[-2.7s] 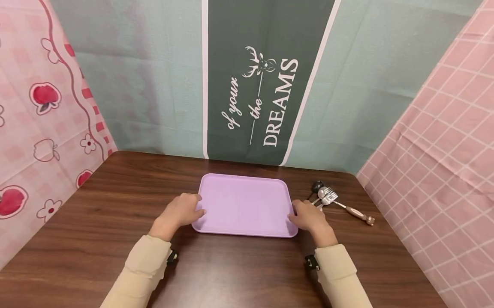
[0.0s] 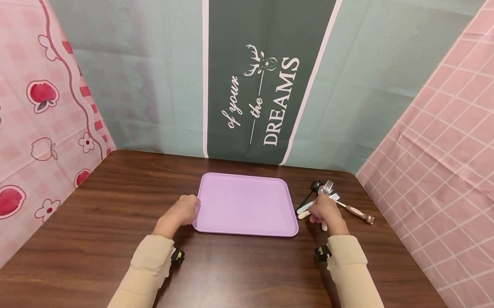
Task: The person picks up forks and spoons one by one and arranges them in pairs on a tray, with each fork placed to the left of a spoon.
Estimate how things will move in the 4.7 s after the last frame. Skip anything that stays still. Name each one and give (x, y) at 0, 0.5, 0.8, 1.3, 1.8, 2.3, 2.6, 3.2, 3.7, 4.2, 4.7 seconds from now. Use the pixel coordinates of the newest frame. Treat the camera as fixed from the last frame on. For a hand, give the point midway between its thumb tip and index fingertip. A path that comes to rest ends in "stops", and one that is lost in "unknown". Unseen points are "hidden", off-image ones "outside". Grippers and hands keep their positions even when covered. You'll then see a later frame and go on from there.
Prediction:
pink-handled fork: (325, 193) (323, 195) (311, 197) (294, 196) (277, 196) (262, 197) (253, 199) (238, 197) (227, 198) (215, 199) (211, 201)
right hand: (320, 215) (320, 212) (313, 211) (296, 208) (280, 211) (264, 214) (255, 215) (240, 212) (227, 213) (215, 215) (210, 216)

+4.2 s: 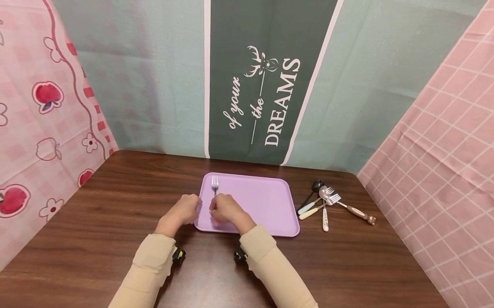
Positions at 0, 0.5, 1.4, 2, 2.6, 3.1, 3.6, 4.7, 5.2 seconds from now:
right hand: (215, 215) (211, 216) (213, 214) (215, 214) (219, 210) (223, 208) (232, 206) (270, 205) (286, 204)

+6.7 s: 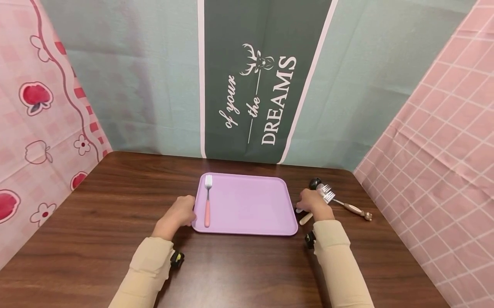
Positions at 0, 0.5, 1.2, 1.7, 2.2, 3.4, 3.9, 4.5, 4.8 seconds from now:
long black spoon: (307, 197) (306, 197) (306, 198) (305, 198) (307, 200) (302, 200) (302, 202) (298, 192) (297, 193)

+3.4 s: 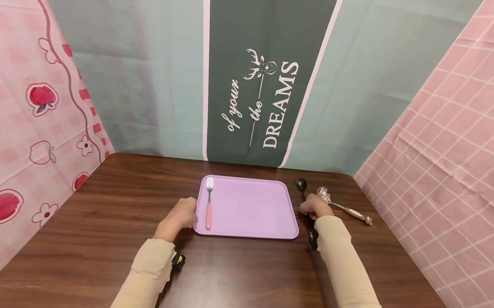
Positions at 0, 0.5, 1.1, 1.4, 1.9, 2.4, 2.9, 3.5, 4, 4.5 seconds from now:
long black spoon: (306, 202) (304, 204) (300, 195) (300, 195) (293, 196) (279, 196) (265, 197) (249, 200) (239, 201) (231, 203)
right hand: (314, 213) (313, 212) (309, 206) (308, 206) (302, 206) (289, 207) (275, 209) (258, 213) (247, 214) (237, 215)

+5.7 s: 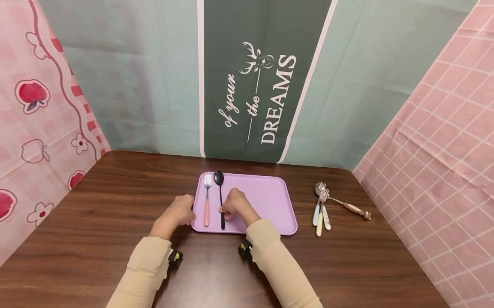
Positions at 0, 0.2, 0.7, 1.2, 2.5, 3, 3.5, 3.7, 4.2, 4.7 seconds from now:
right hand: (227, 212) (226, 213) (227, 214) (226, 214) (232, 214) (236, 213) (253, 211) (260, 212) (275, 214) (298, 215)

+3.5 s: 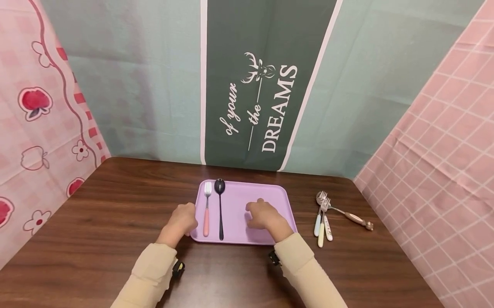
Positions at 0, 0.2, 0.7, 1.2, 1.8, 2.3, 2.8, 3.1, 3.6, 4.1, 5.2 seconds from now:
right hand: (253, 219) (261, 220) (276, 223) (300, 224) (316, 227) (323, 232) (325, 235) (325, 235) (328, 231) (329, 232) (320, 227)

